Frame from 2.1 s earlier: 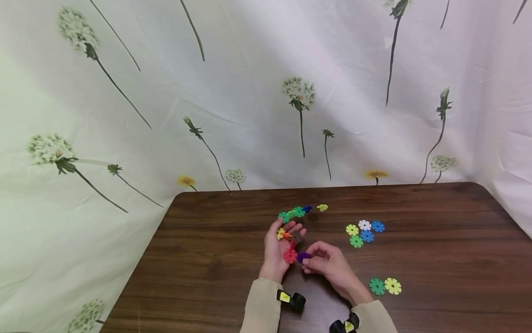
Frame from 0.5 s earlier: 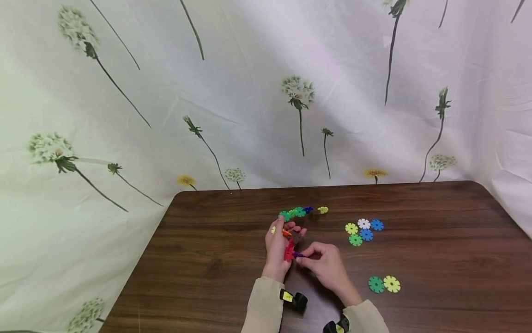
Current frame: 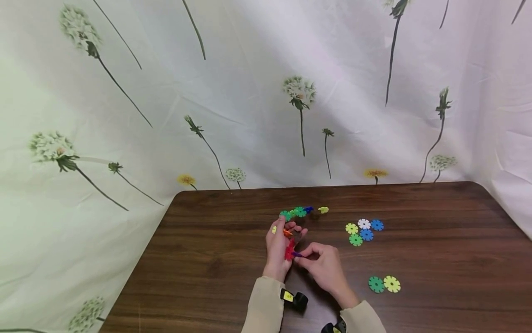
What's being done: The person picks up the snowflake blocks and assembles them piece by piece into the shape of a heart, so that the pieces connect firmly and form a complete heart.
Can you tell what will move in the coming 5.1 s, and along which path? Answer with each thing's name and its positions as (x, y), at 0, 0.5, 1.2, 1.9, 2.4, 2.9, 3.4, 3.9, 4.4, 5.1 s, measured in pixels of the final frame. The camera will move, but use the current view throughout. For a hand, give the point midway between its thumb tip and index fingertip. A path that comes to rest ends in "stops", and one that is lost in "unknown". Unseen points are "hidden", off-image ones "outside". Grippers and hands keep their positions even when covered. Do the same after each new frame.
yellow snowflake block: (392, 284) (392, 284) (392, 284) (392, 284) (390, 280) (390, 278) (391, 269) (396, 255) (379, 233) (314, 250)
right hand: (286, 259) (287, 258) (351, 240) (380, 277) (379, 280) (379, 279) (380, 269) (382, 254) (365, 231) (304, 248)

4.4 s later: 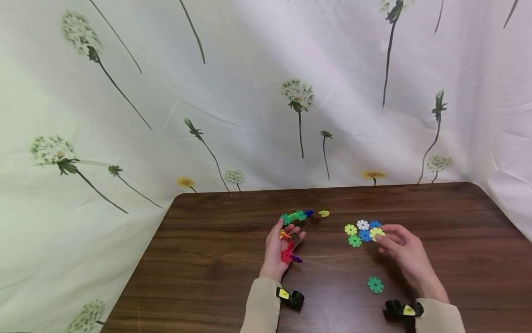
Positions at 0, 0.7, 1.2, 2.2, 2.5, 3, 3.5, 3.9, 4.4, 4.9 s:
yellow snowflake block: (377, 234) (314, 251) (309, 262) stops
right hand: (364, 232) (304, 250) (300, 258) (296, 260) (294, 260) (294, 258) (299, 256) (322, 253) (359, 262) (361, 279)

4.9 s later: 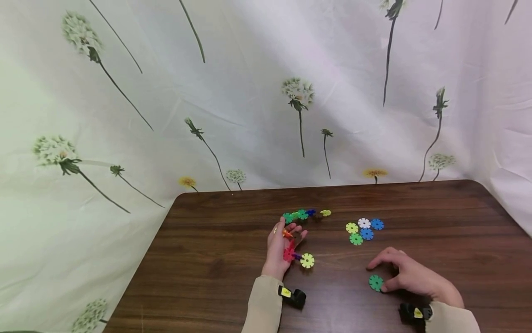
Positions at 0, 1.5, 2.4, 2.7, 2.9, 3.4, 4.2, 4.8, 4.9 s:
dark green snowflake block: (376, 283) (372, 268) (317, 265) (314, 265) (312, 265) (310, 267) (323, 255) (321, 259) (320, 260)
left hand: (276, 219) (277, 218) (278, 219) (279, 221) (279, 221) (280, 227) (279, 259) (296, 274) (297, 273)
right hand: (363, 277) (361, 267) (307, 266) (304, 264) (304, 264) (302, 265) (313, 256) (313, 260) (312, 261)

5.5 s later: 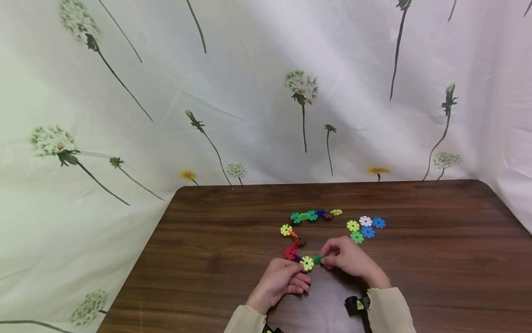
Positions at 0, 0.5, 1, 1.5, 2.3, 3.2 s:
right hand: (311, 259) (308, 261) (307, 261) (306, 260) (304, 261) (346, 238)

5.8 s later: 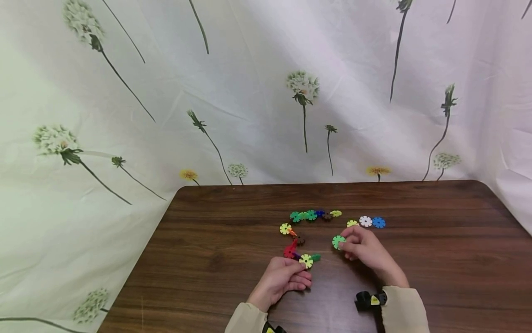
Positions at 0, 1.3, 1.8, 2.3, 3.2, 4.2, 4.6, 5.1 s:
light green snowflake block: (339, 242) (325, 256) stops
right hand: (328, 241) (314, 252) (314, 254) (311, 254) (320, 248) (351, 237) (353, 240) (354, 241)

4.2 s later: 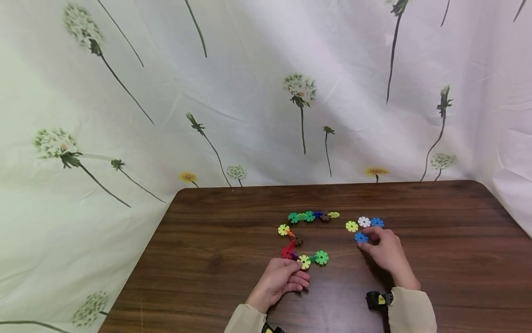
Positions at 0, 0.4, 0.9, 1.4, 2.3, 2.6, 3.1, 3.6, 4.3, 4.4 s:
blue snowflake block: (361, 239) (361, 240) (362, 241) (356, 245) (334, 252) (333, 254) (332, 254) stops
right hand: (350, 238) (351, 241) (353, 242) (346, 243) (324, 251) (323, 252) (322, 254) stops

